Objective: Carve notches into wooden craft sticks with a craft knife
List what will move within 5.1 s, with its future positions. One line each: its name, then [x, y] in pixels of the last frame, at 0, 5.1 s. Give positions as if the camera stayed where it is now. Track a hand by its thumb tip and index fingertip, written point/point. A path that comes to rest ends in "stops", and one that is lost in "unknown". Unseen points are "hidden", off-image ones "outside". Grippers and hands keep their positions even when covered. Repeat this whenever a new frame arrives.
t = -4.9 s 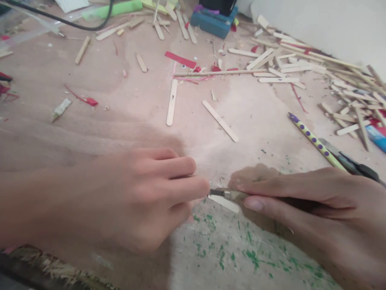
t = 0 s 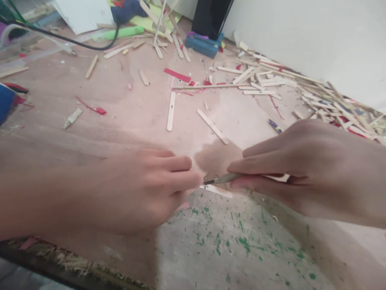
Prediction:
craft knife with pale handle: [229, 177] [235, 196]
right hand: [229, 178]/[255, 195] [253, 201]/[231, 190]

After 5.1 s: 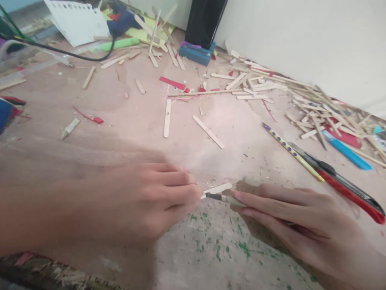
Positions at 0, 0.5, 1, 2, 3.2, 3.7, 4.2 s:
craft knife with pale handle: [232, 201] [231, 206] [230, 206] [224, 203] [218, 199] [223, 200] [218, 197]
notched wooden craft stick: hidden [210, 188] [207, 187] [201, 187] [195, 187] stops
right hand: [249, 204]/[228, 195] [244, 214]/[226, 201] [244, 216]/[228, 200] [238, 211]/[222, 198] [235, 209]/[217, 195] [240, 204]/[223, 195] [237, 202]/[217, 196]

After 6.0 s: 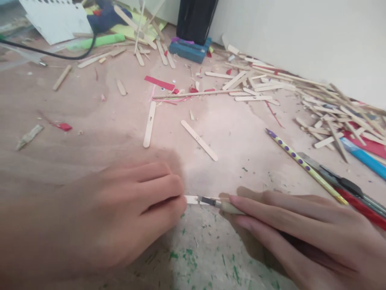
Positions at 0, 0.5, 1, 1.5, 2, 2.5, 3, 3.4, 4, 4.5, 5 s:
right hand: [246, 216]/[225, 205] [245, 218]/[223, 202] [239, 216]/[221, 201] [237, 212]/[223, 201] [240, 212]/[225, 199] [237, 213]/[220, 201] [239, 211]/[223, 202] [240, 215]/[222, 204] [237, 208]/[223, 200] [245, 215]/[222, 208] [245, 212]/[222, 208]

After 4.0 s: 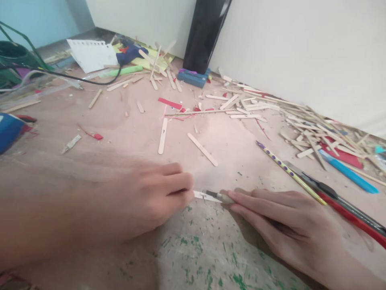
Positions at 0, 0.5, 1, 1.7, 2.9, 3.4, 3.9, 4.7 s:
craft knife with pale handle: [227, 199] [226, 203] [225, 201] [230, 202] [223, 202] [216, 201] [221, 199] [227, 196]
notched wooden craft stick: [203, 197] [202, 195] [205, 193] [202, 192] [200, 187] [193, 186] [194, 186] [201, 194]
left hand: [179, 194]/[192, 202] [182, 207]/[185, 206] [180, 212]/[173, 215] [183, 202]/[174, 211] [183, 242]/[181, 243] [177, 251]/[186, 235] [187, 242]/[191, 230] [186, 192]/[188, 196]
right hand: [234, 204]/[223, 196] [240, 207]/[222, 202] [239, 205]/[222, 203] [245, 206]/[228, 201] [238, 209]/[221, 201] [229, 206]/[214, 201] [233, 200]/[220, 197] [238, 200]/[225, 194]

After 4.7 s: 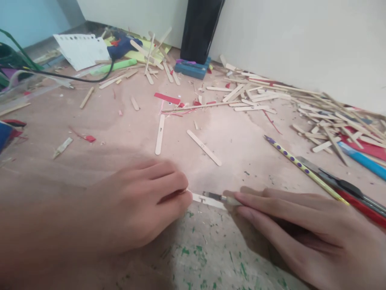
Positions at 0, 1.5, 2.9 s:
craft knife with pale handle: [233, 201] [224, 207] [245, 192]
notched wooden craft stick: [203, 200] [204, 211] [198, 203]
right hand: [246, 205]/[231, 199] [237, 208]/[219, 210] [253, 197]/[241, 185]

